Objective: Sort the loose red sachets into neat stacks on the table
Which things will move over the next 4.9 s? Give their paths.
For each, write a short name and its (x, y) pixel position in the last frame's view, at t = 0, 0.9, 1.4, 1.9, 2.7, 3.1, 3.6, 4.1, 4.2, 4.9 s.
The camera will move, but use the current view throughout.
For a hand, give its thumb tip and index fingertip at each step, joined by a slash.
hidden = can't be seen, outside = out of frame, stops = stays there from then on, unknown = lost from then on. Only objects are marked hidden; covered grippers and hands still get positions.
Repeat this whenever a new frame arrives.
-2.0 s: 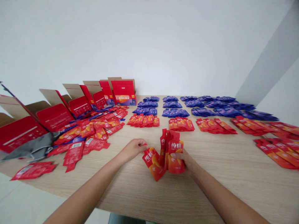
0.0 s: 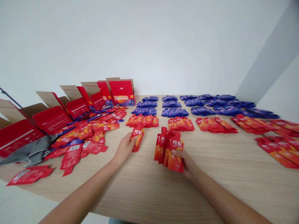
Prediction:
bunch of red sachets: (170, 150) (167, 152) (181, 148) (244, 154) (241, 154) (241, 149) (235, 145) (234, 144) (233, 144) (231, 143)
left hand: (136, 137)/(137, 138) (163, 161)/(165, 141) (183, 157)/(178, 139) (236, 156)/(240, 158) (250, 175)/(227, 145) (245, 164)/(224, 142) (242, 158)/(219, 137) (242, 160)/(220, 137) (242, 160)/(220, 137) (242, 160)/(228, 141)
right hand: (170, 152)/(168, 147) (163, 161)/(173, 133) (177, 145)/(182, 133) (230, 149)/(245, 135) (225, 147)/(241, 137) (248, 146)/(249, 141) (252, 141)/(243, 141) (263, 143)/(249, 142) (259, 143)/(247, 142) (251, 145)/(243, 143)

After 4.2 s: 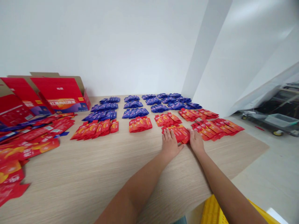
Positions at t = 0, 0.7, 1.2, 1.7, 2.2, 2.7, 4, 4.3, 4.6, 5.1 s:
bunch of red sachets: (178, 134) (177, 134) (178, 134) (180, 135) (180, 134) (181, 134) (171, 140) stops
bunch of red sachets: hidden hidden hidden hidden hidden hidden outside (12, 202) (85, 185) (104, 183)
left hand: (185, 145)/(171, 130) (185, 145)/(176, 132) (184, 144)/(176, 132) (186, 147)/(179, 134) (185, 146)/(177, 132) (186, 145)/(177, 132) outside (46, 215)/(53, 190) (91, 207)/(98, 174) (68, 173)/(82, 157)
right hand: (192, 130)/(187, 129) (188, 131)/(185, 131) (193, 129)/(188, 130) (195, 129)/(188, 132) (194, 129)/(188, 130) (195, 129)/(189, 130) (97, 173)/(87, 173) (100, 168)/(93, 166) (100, 164)/(94, 162) (110, 177)/(98, 172)

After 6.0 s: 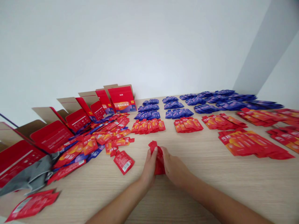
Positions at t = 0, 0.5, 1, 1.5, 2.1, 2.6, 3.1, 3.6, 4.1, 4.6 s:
bunch of red sachets: (158, 159) (156, 157) (162, 163) (169, 164) (172, 154) (174, 155) (169, 157) (169, 161) stops
red sachet: (124, 161) (124, 161) (124, 161) (124, 161) (124, 161) (142, 151) (158, 156) hidden hidden hidden
red sachet: (123, 141) (123, 141) (123, 141) (123, 141) (123, 141) (123, 141) (123, 141) (123, 141) (124, 141) (134, 145)
left hand: (156, 147)/(158, 147) (156, 148)/(155, 146) (165, 154)/(165, 151) (177, 172)/(178, 166) (155, 154)/(150, 161) (145, 160)/(143, 150) (159, 151)/(159, 148) (173, 167)/(167, 154) (132, 141)/(130, 136) (135, 147)/(134, 145)
right hand: (166, 159)/(160, 149) (166, 153)/(165, 156) (167, 149)/(168, 144) (169, 141)/(170, 149) (172, 139)/(172, 142) (171, 140)/(171, 143) (168, 143)/(166, 144) (167, 145)/(168, 143) (167, 145)/(168, 146) (167, 145)/(169, 145)

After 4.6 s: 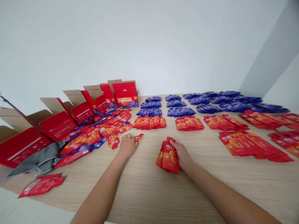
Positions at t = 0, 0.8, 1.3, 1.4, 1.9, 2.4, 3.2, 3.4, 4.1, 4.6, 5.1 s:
bunch of red sachets: (169, 156) (170, 160) (165, 159) (165, 159) (165, 159) (165, 158) (167, 164) (168, 164) (163, 161) stops
red sachet: (135, 139) (163, 150) (157, 156) (158, 156) (158, 155) (158, 155) hidden hidden hidden hidden hidden
red sachet: (114, 141) (114, 141) (114, 141) (113, 138) (109, 136) (114, 131) (156, 155) (158, 155) (154, 154) (156, 155) hidden
red sachet: hidden hidden hidden hidden (125, 129) (125, 129) (125, 129) (125, 129) (129, 125) (128, 135) (149, 152)
left hand: (136, 141)/(135, 140) (169, 157)/(166, 143) (128, 137)/(120, 131) (122, 139)/(112, 133) (114, 141)/(104, 130) (118, 131)/(121, 129) (158, 150)/(158, 152) (162, 154)/(162, 155) (133, 132)/(130, 126) (123, 139)/(123, 138) (156, 146)/(152, 148)
right hand: (168, 141)/(169, 142) (169, 141)/(169, 144) (167, 143)/(167, 143) (167, 143)/(168, 143) (167, 142)/(167, 143) (167, 143)/(167, 142) (163, 146)/(164, 148) (165, 143)/(165, 148) (163, 147)/(161, 146) stops

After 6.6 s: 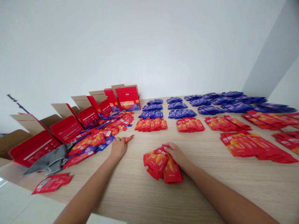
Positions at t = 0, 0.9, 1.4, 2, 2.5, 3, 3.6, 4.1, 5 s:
bunch of red sachets: (164, 164) (165, 165) (163, 165) (163, 164) (162, 164) (162, 163) (162, 165) (160, 160) (166, 152)
red sachet: (127, 139) (156, 153) hidden hidden hidden hidden hidden hidden hidden
red sachet: hidden hidden hidden (118, 129) (146, 134) (151, 151) hidden hidden hidden
left hand: (124, 143)/(124, 138) (155, 147)/(155, 150) (119, 133)/(114, 129) (120, 134)/(123, 132) (136, 128)/(136, 124) (144, 146)/(146, 145) (142, 155)/(148, 157) (156, 159)/(160, 146) (167, 155)/(161, 144)
right hand: (163, 149)/(163, 148) (163, 149)/(162, 148) (163, 149)/(161, 148) (163, 149)/(161, 149) (163, 149)/(162, 148) (164, 149)/(162, 148) (164, 147)/(162, 147) (164, 144)/(158, 138) (165, 162)/(165, 143)

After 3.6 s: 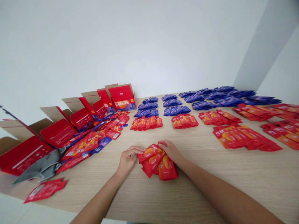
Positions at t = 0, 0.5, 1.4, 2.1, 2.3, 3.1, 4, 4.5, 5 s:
bunch of red sachets: (158, 162) (155, 157) (161, 149) (163, 149) (169, 143) (201, 148) (194, 141) (200, 139) (198, 139)
left hand: (138, 154)/(143, 155) (151, 156)/(155, 144) (162, 152)/(156, 141) (160, 153)/(161, 141) (169, 144)/(172, 140) (201, 161)/(195, 143) (197, 157)/(190, 135) (198, 153)/(191, 134) (197, 153)/(191, 135)
right hand: (159, 144)/(157, 144) (159, 142)/(153, 136) (160, 159)/(160, 140) (158, 156)/(161, 137) (165, 146)/(170, 134) (194, 146)/(196, 132) (202, 134)/(197, 132) (223, 135)/(218, 130) (215, 138)/(222, 132)

